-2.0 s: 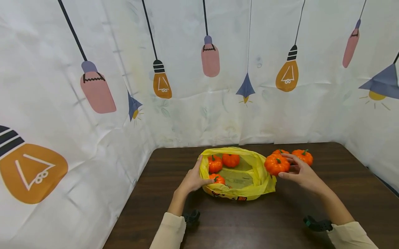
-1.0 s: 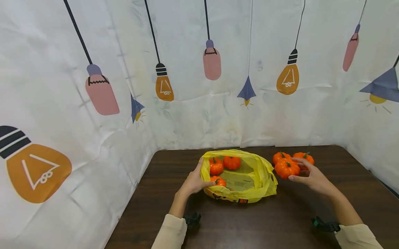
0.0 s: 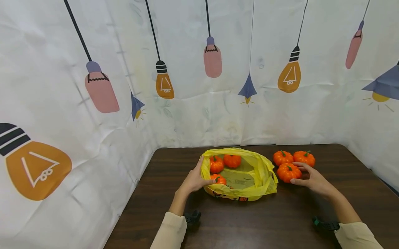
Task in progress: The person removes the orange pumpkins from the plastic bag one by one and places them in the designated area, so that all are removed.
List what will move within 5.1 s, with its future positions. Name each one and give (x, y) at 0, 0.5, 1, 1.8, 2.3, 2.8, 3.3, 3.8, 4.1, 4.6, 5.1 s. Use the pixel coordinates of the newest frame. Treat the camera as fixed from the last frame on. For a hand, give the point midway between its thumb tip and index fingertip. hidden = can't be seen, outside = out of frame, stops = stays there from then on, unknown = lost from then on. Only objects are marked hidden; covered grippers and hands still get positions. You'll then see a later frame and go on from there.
right hand: (288, 173) (288, 175) (289, 175) (289, 174) (290, 173) (284, 165) (262, 176) (246, 182) (237, 179) (229, 167) (228, 158)

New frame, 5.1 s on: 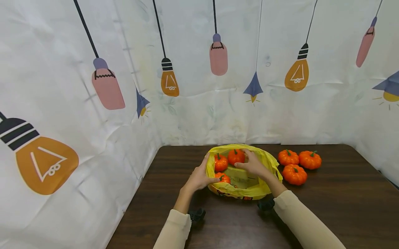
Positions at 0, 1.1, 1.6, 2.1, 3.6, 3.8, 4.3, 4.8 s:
small orange pumpkin: (236, 158) (236, 159) (240, 166) (242, 169) (258, 171) (262, 171) (278, 169) (296, 168)
right hand: (232, 157) (232, 159) (235, 165) (238, 168) (255, 170) (260, 170) (277, 168) (297, 166)

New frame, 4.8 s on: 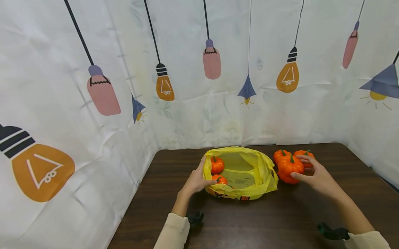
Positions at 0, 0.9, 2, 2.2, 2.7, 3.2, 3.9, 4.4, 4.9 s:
small orange pumpkin: (291, 167) (312, 168) (314, 173) stops
right hand: (291, 165) (313, 168) (315, 173) (315, 174) (315, 174) (315, 173) (314, 160) (261, 163) (232, 172)

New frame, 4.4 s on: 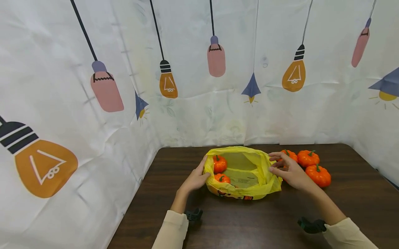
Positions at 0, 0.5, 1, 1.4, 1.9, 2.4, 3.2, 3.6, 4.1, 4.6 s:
small orange pumpkin: (223, 180) (223, 180) (223, 180) (223, 180) (223, 181) (223, 180) (230, 177) (234, 175) (239, 174) (247, 174)
right hand: (265, 163) (234, 172) (223, 176) (220, 181) (221, 183) (220, 183) (226, 177) (231, 175) (236, 175) (244, 174)

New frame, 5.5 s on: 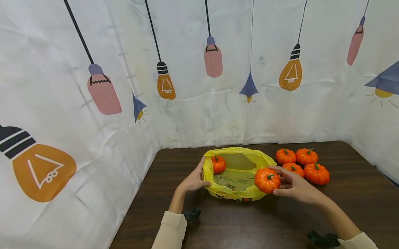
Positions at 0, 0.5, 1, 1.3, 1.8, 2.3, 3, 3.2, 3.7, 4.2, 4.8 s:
small orange pumpkin: (267, 181) (283, 184) (294, 186) (300, 188) stops
right hand: (267, 181) (284, 183) (296, 186) (301, 186) (301, 190) (302, 190) (303, 190) (303, 190) (304, 188) (277, 171) (226, 172)

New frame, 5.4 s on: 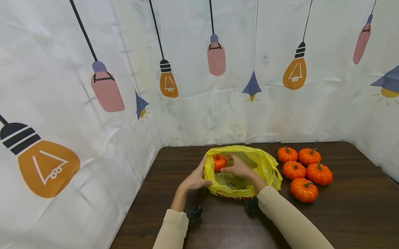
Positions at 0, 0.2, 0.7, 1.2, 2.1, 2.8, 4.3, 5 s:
small orange pumpkin: (219, 163) (220, 162) (220, 162) (223, 164) (231, 166) (237, 167) (254, 170) (272, 171)
right hand: (217, 163) (215, 162) (214, 163) (219, 164) (226, 165) (231, 167) (249, 169) (269, 170)

